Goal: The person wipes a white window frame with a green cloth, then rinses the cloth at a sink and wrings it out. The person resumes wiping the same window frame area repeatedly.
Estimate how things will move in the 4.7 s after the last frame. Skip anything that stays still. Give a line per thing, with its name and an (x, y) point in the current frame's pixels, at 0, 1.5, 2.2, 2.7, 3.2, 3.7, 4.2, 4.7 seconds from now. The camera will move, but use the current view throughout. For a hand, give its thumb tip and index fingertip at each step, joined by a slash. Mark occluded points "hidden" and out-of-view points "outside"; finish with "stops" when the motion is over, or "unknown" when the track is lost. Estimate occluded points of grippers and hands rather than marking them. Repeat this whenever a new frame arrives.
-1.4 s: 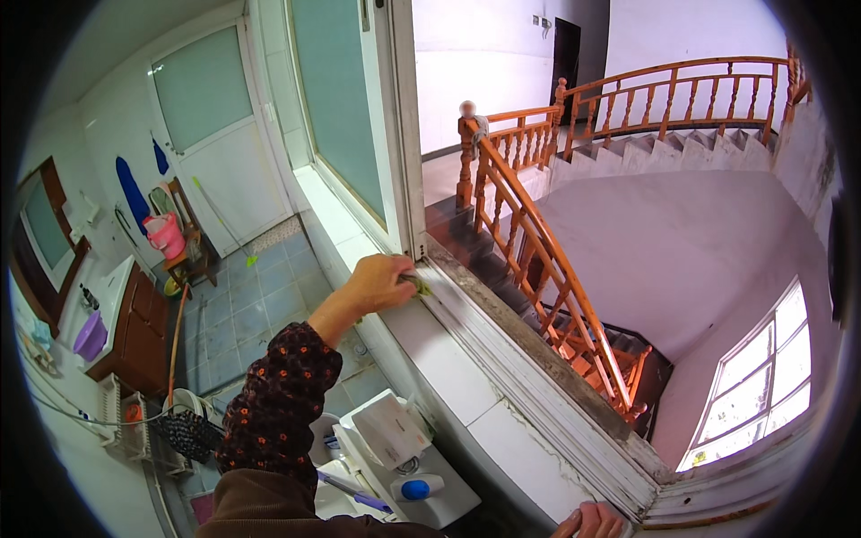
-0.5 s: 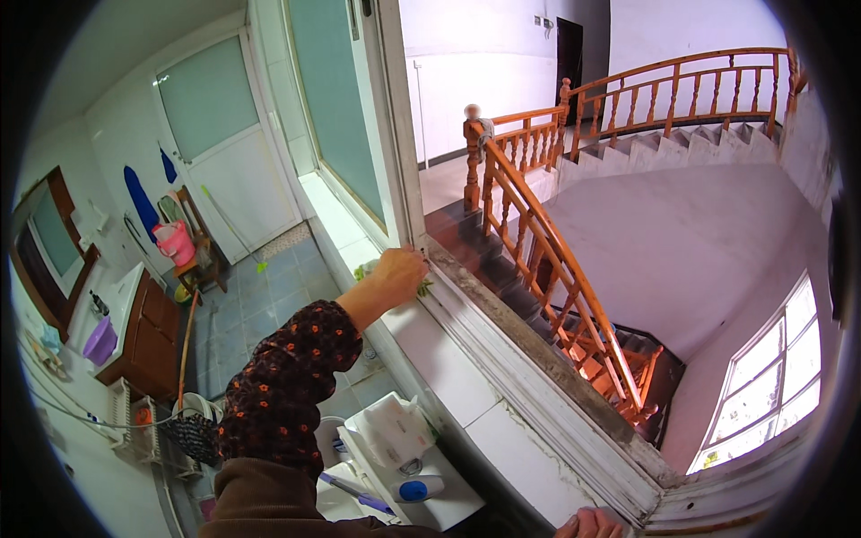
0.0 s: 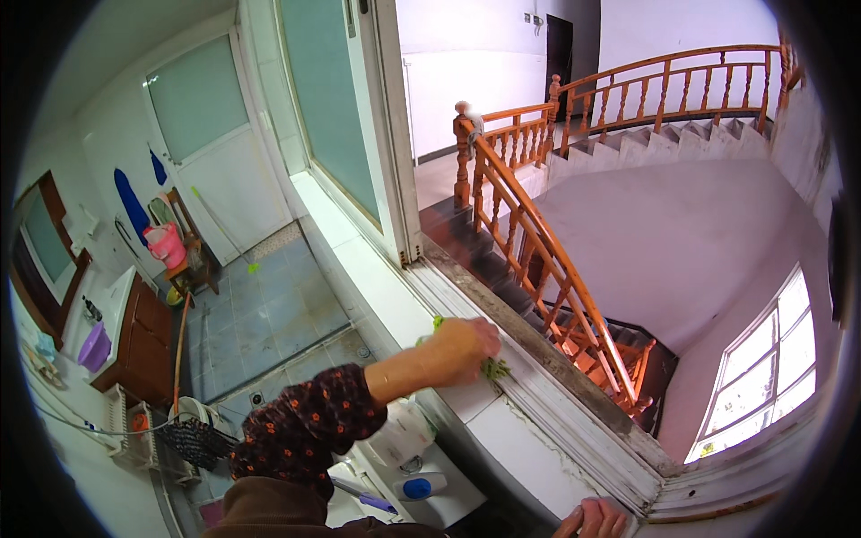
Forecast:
green-edged cleaning cloth: (482, 358) (634, 491) (637, 483) (623, 461) (602, 467) (558, 491) stops
left hand: (473, 360)/(482, 355) (627, 497)/(634, 491) (644, 491)/(655, 480) (639, 498)/(647, 493) (595, 482)/(604, 462) (617, 507)/(635, 511) (620, 505)/(636, 511) (621, 501)/(638, 513)
right hand: (587, 509)/(591, 499) (552, 524)/(565, 513) (555, 520)/(566, 510) (550, 521)/(561, 511) stops

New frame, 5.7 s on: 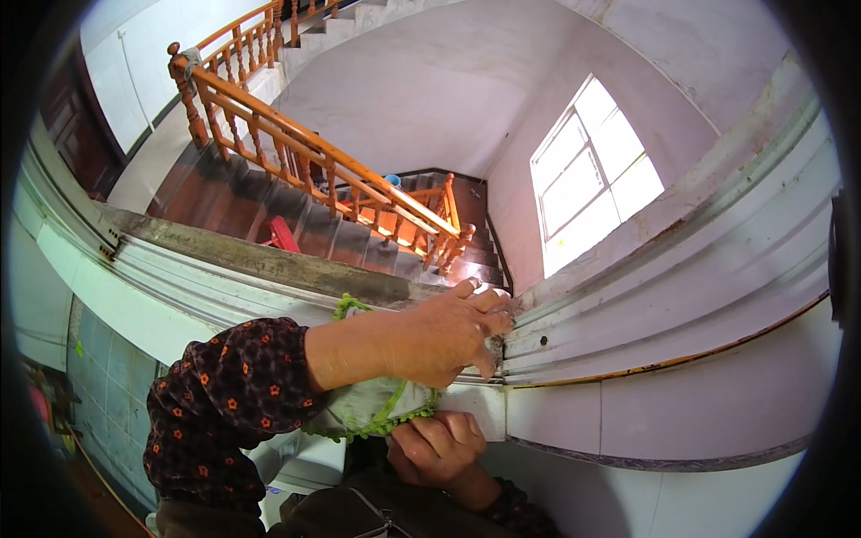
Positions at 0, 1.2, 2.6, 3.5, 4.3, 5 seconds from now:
green-edged cleaning cloth: (381, 393) (385, 390) (419, 338) (424, 328) (454, 356) (433, 322)
left hand: (456, 368)/(487, 378) (367, 398)/(395, 363) (446, 372)/(452, 363) (483, 360)/(490, 349) (449, 378)/(486, 353) (472, 363)/(476, 348)
right hand: (394, 438)/(397, 429) (396, 433)/(396, 423) (428, 425)/(434, 408) (424, 422)/(428, 413) (424, 421)/(428, 414) (424, 414)/(430, 404)

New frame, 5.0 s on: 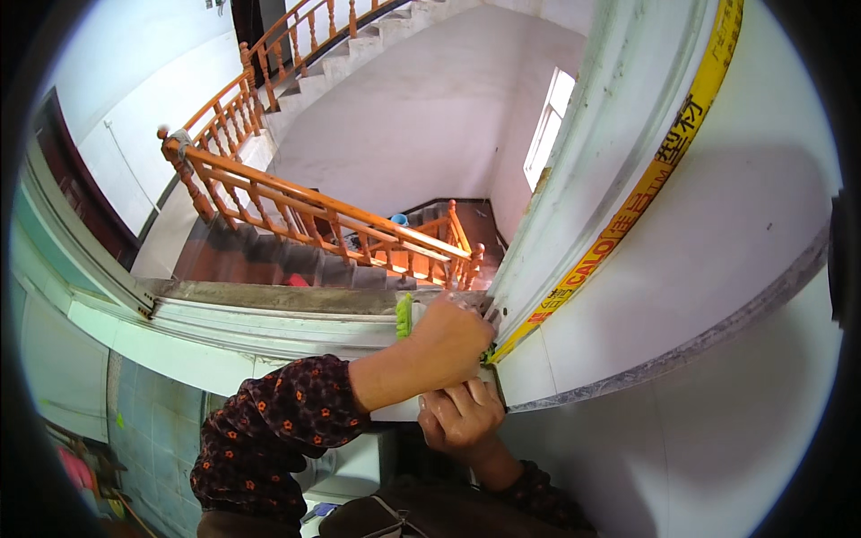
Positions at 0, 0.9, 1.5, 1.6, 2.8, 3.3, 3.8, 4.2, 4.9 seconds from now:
green-edged cleaning cloth: (424, 323) (444, 329) (430, 320) (430, 320) (426, 318) (433, 315) (371, 350) (406, 313) (443, 351)
left hand: (466, 352)/(467, 339) (446, 339)/(448, 324) (454, 356)/(464, 345) (454, 356)/(463, 345) (452, 356)/(461, 348) (472, 349)/(477, 340) (364, 357)/(368, 349) (447, 361)/(449, 354) (443, 363)/(455, 337)

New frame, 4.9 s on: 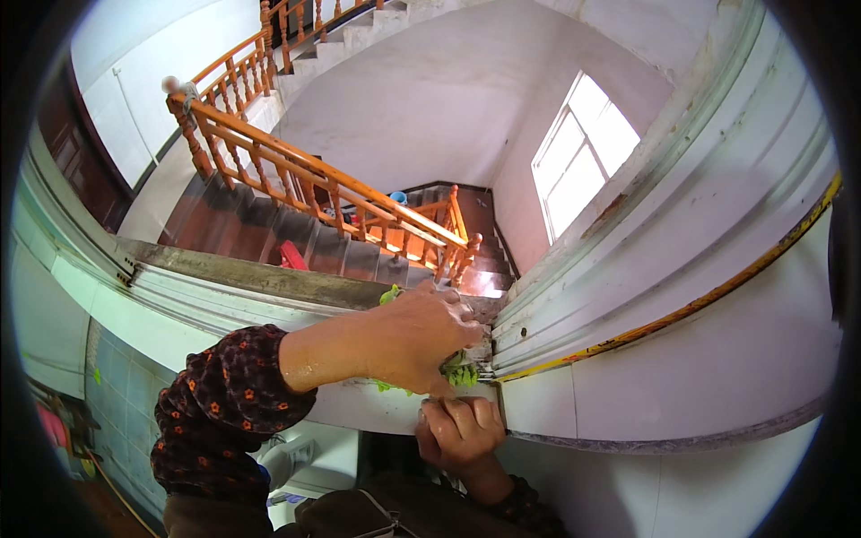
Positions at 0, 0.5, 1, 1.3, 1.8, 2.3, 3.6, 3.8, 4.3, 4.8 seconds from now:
green-edged cleaning cloth: (441, 360) (434, 322) (397, 300) (476, 337) (430, 299) (371, 310) (400, 288) (429, 302) (436, 307) (416, 335)
left hand: (439, 373)/(456, 347) (471, 368)/(477, 354) (439, 346)/(445, 330) (479, 340)/(485, 324) (466, 334)/(479, 323) (373, 316)/(388, 306) (447, 322)/(467, 311) (466, 343)/(478, 338) (469, 356)/(479, 353) (435, 357)/(450, 354)

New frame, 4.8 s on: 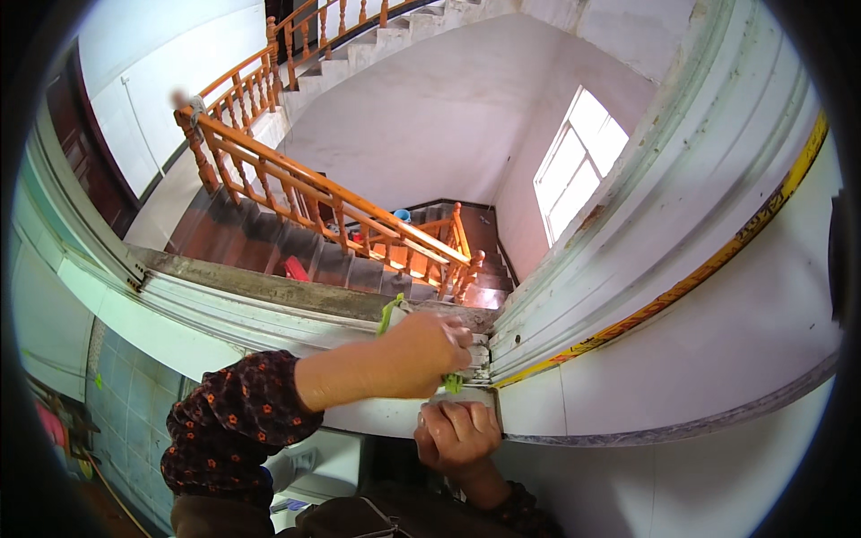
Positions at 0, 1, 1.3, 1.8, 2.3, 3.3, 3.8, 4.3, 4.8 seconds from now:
green-edged cleaning cloth: (420, 343) (464, 337) (442, 332) (454, 340) (322, 301) (219, 294) (414, 310) (363, 315) (385, 320)
left hand: (437, 364)/(452, 361) (474, 360)/(488, 343) (492, 374)/(497, 361) (486, 368)/(498, 351) (319, 297)/(330, 280) (226, 305)/(233, 293) (451, 336)/(472, 326) (395, 337)/(413, 325) (391, 329)/(412, 318)
right hand: (426, 418)/(428, 409) (436, 417)/(436, 408) (436, 420)/(437, 409) (441, 418)/(441, 405) (441, 418)/(439, 408) (439, 414)/(437, 403) (444, 408)/(441, 399) (431, 411)/(432, 402) (434, 409)/(433, 402)

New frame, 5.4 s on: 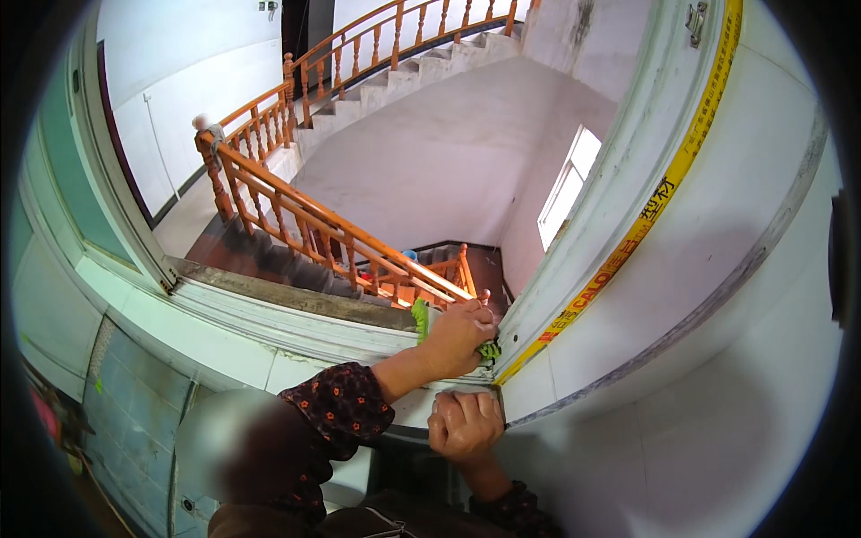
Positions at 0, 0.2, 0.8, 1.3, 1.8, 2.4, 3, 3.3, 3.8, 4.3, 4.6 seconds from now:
green-edged cleaning cloth: (451, 336) (455, 338) (459, 335) (462, 341) (461, 340) (487, 339) (462, 336) (464, 336) (458, 346) stops
left hand: (473, 351)/(487, 342) (466, 357)/(485, 351) (479, 354)/(487, 349) (468, 361)/(481, 359) (459, 350)/(482, 337) (483, 348)/(500, 340) (481, 356)/(499, 344) (480, 362)/(497, 355) (489, 376)/(499, 363) stops
right hand: (442, 408)/(443, 399) (442, 408)/(443, 401) (445, 410)/(445, 403) (438, 407)/(441, 401) (439, 413)/(441, 404) (454, 410)/(453, 405) (455, 407)/(455, 399) (449, 404)/(451, 397) (453, 418)/(456, 412) stops

